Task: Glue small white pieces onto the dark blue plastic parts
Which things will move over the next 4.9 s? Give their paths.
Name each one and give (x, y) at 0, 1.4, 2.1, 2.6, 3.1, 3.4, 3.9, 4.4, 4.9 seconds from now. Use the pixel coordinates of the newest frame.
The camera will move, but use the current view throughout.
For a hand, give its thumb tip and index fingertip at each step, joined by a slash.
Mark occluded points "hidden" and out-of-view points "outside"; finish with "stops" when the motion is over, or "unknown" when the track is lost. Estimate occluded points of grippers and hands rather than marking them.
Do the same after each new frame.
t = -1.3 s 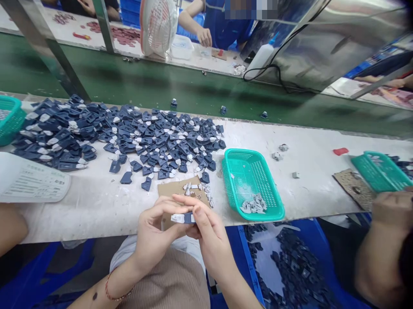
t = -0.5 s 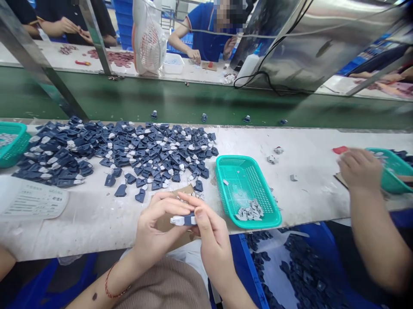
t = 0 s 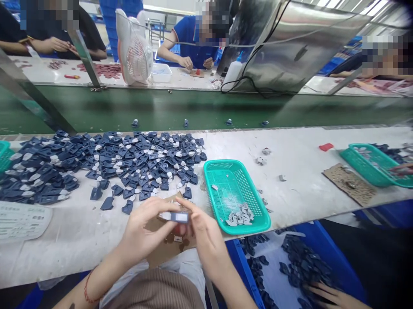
dark blue plastic part with white tip: (174, 217) hidden (69, 127) (69, 127) hidden hidden hidden hidden hidden
dark blue plastic part with white tip: hidden hidden (154, 156) (129, 224) (142, 236) (148, 238) (150, 240) (141, 244) (140, 243)
small white piece: hidden hidden hidden (197, 215) (177, 222) (176, 222) (156, 239) (147, 245) hidden
left hand: (173, 215)/(178, 208) (133, 112)/(130, 109) (153, 144)/(153, 143) (129, 223)/(133, 214) (144, 241)/(146, 231) (150, 242)/(150, 232) (153, 244)/(149, 237) (148, 246)/(146, 242) (150, 245)/(147, 238)

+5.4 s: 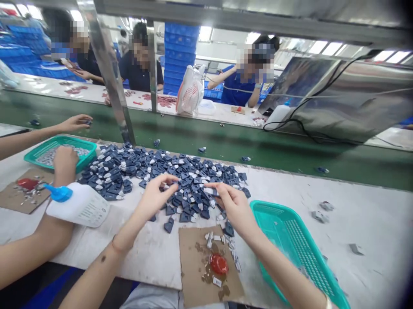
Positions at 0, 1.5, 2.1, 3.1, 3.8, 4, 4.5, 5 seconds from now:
dark blue plastic part with white tip: (246, 159) (246, 159) (246, 159) (222, 153) (226, 150) (226, 194) (187, 253) (184, 262)
small white piece: hidden hidden hidden hidden hidden hidden (224, 267) (217, 262)
left hand: (176, 184)/(179, 181) (189, 161)/(188, 159) (204, 182)/(200, 178) (217, 159)/(208, 160) (217, 149)/(214, 145) (209, 187)/(211, 184) (187, 254)/(184, 246) (188, 268)/(183, 257)
right hand: (216, 183)/(205, 188) (288, 251)/(277, 245) (285, 285)/(278, 282) (278, 266)/(274, 273) (280, 268)/(273, 269) (279, 266)/(274, 267) (228, 268)/(223, 268) (220, 264)/(219, 272)

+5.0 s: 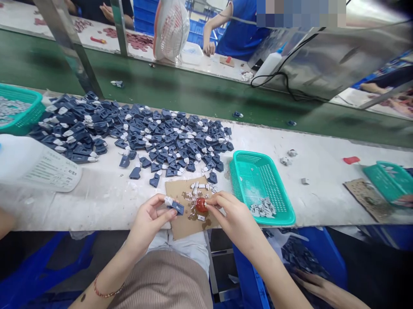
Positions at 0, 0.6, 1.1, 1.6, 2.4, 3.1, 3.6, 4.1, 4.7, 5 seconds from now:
dark blue plastic part with white tip: (174, 205) (191, 210) (194, 213) (195, 215) (203, 185) (174, 98) (153, 97) stops
dark blue plastic part with white tip: (238, 114) (238, 114) (238, 114) (238, 114) (238, 114) (238, 114) (187, 112) (181, 152) (177, 198) (180, 206)
small white piece: (205, 203) (210, 205) (202, 213) (196, 214) hidden hidden hidden hidden hidden hidden
left hand: (179, 210)/(173, 203) (196, 213)/(190, 205) (199, 217)/(193, 207) (198, 219)/(194, 210) (209, 189)/(204, 182) (181, 94)/(177, 92) (206, 100)/(203, 99) (210, 134)/(200, 136) (199, 208)/(194, 198) (193, 219)/(190, 208)
right hand: (208, 204)/(207, 210) (210, 204)/(209, 205) (203, 214)/(201, 209) (202, 217)/(201, 213) (258, 199)/(242, 194) (262, 200)/(256, 206) unknown

